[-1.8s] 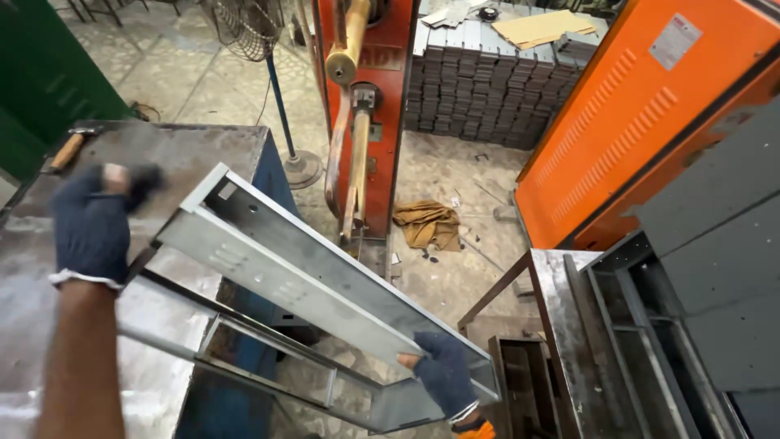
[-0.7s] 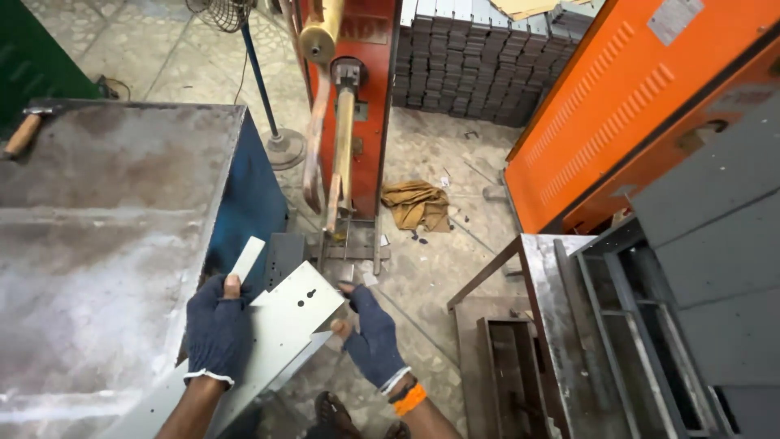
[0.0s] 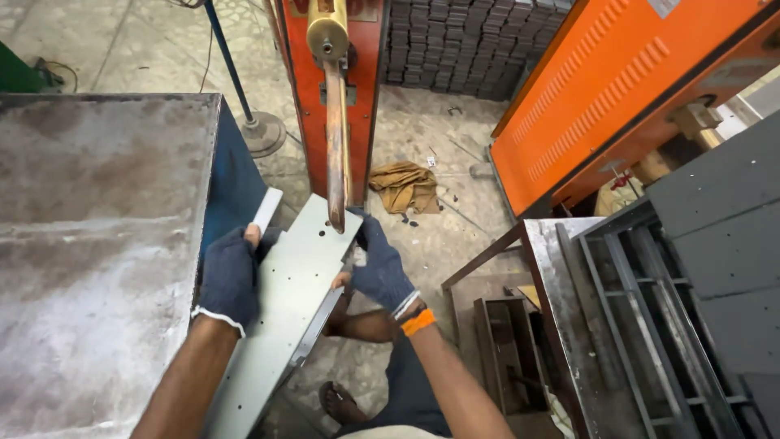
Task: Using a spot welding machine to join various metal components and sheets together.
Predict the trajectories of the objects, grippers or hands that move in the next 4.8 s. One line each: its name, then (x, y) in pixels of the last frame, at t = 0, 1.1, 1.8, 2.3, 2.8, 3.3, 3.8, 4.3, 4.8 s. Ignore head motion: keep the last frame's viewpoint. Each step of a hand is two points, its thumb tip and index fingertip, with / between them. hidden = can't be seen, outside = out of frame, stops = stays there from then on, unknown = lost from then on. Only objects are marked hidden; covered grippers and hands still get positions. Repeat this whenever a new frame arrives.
grey sheet-metal frame: (283, 317) (297, 299) (305, 298) (305, 295) (301, 297) (297, 307) (293, 311) (298, 305) (296, 300)
small flat metal strip: (264, 212) (317, 279) (375, 225) (369, 212) (360, 207) (364, 218) stops
left hand: (255, 226)/(270, 237) (299, 283)/(301, 275) (322, 237)/(307, 223) (324, 237)/(311, 229) (324, 235)/(309, 226) (317, 238)/(309, 225) (317, 237)/(308, 226) stops
right hand: (327, 283)/(354, 211) (318, 286)/(334, 256) (383, 230)/(380, 215) (368, 209)/(355, 204) (364, 205)/(349, 205) (363, 225)/(352, 214) stops

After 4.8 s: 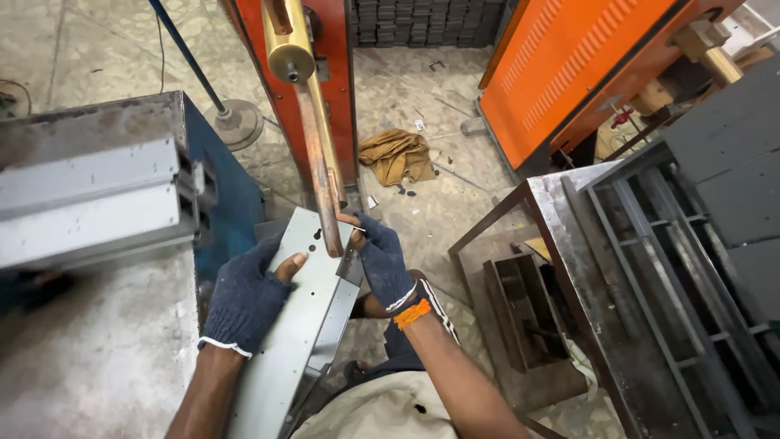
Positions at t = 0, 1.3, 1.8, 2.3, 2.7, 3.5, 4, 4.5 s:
grey sheet-metal frame: (290, 327) (289, 345) (284, 339) (289, 328) stops
right hand: (349, 232)/(336, 219) (320, 273)/(344, 229) (322, 266)/(345, 221) (350, 248)/(343, 226) (354, 233)/(342, 222) (353, 233)/(344, 225) (362, 231)/(349, 226) (326, 282)/(349, 225)

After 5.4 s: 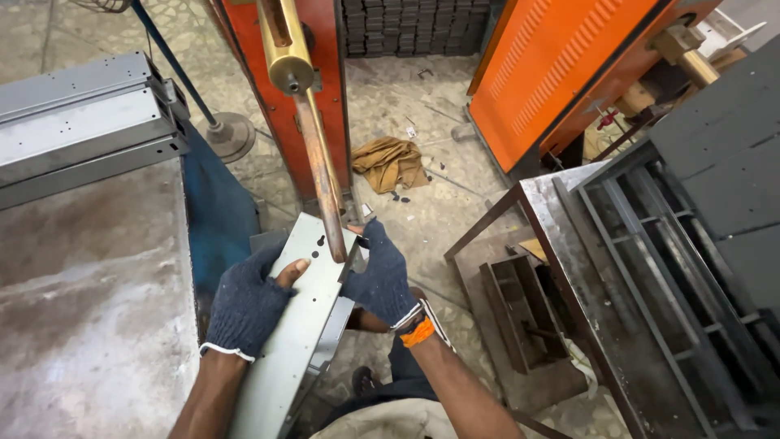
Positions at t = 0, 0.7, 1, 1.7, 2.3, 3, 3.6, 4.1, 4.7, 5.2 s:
grey sheet-metal frame: (290, 329) (289, 326) (294, 327) (297, 332) (228, 334) (239, 332) (288, 382) outside outside outside
small flat metal strip: (356, 235) (359, 235) (364, 233) (370, 231) (354, 259) (362, 257) (398, 306) (447, 380) (520, 421) (553, 404)
left hand: (306, 264)/(290, 253) (309, 263)/(297, 251) (303, 253)/(298, 249) (305, 242)/(301, 234) (288, 240)/(281, 242) (296, 241)/(286, 249) (309, 291)/(297, 322) (429, 371)/(418, 337) (506, 437)/(495, 424) (548, 409)/(526, 406)
right hand: (325, 276)/(354, 229) (341, 271)/(364, 241) (374, 278)/(362, 227) (375, 272)/(369, 222) (368, 300)/(368, 256) (371, 300)/(370, 263) (399, 309)/(406, 311) (474, 378)/(478, 374) outside/(526, 423) outside

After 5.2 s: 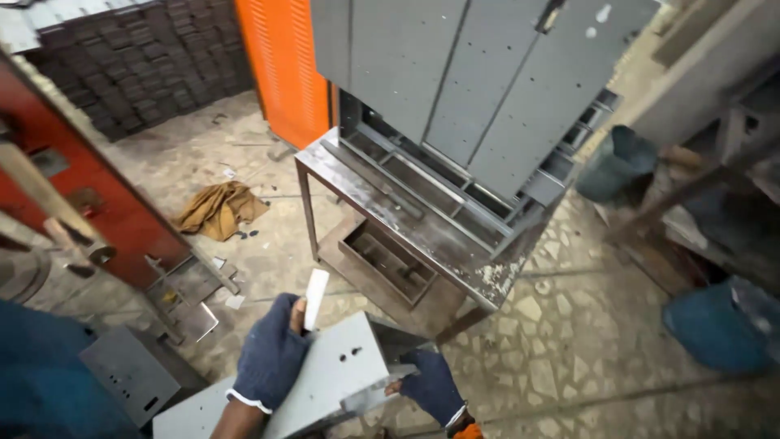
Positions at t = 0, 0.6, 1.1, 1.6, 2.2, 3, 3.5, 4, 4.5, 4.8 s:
grey sheet-metal frame: (311, 390) (360, 347) (387, 345) (443, 361) (517, 337) (497, 262) (512, 257) (502, 270) (507, 260) (524, 252)
small flat metal strip: (314, 299) (333, 263) (382, 259) (462, 288) (512, 278) hidden hidden hidden (457, 296) (504, 282)
left hand: (304, 304)/(301, 315) (324, 264)/(323, 285) (373, 256)/(370, 279) (459, 289)/(447, 310) (512, 283)/(507, 298) unknown
right hand: (396, 384)/(404, 361) (391, 384)/(417, 366) (437, 391)/(458, 373) (511, 398)/(518, 385) (534, 316)/(549, 305) (476, 298)/(484, 294) (501, 286)/(520, 285) (498, 300)/(506, 299) (487, 305)/(501, 301) (506, 293)/(522, 287)

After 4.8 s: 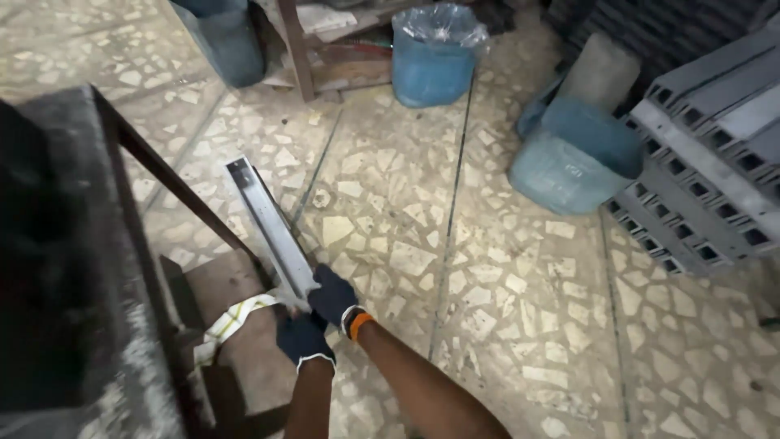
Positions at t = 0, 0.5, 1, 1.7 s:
grey sheet-metal frame: (273, 241) (221, 363) stops
small flat metal strip: (288, 299) (204, 316) outside outside
left hand: (304, 302)/(301, 297) (203, 339)/(208, 341) outside outside
right hand: (307, 295)/(316, 266) (208, 313)/(198, 303) outside outside

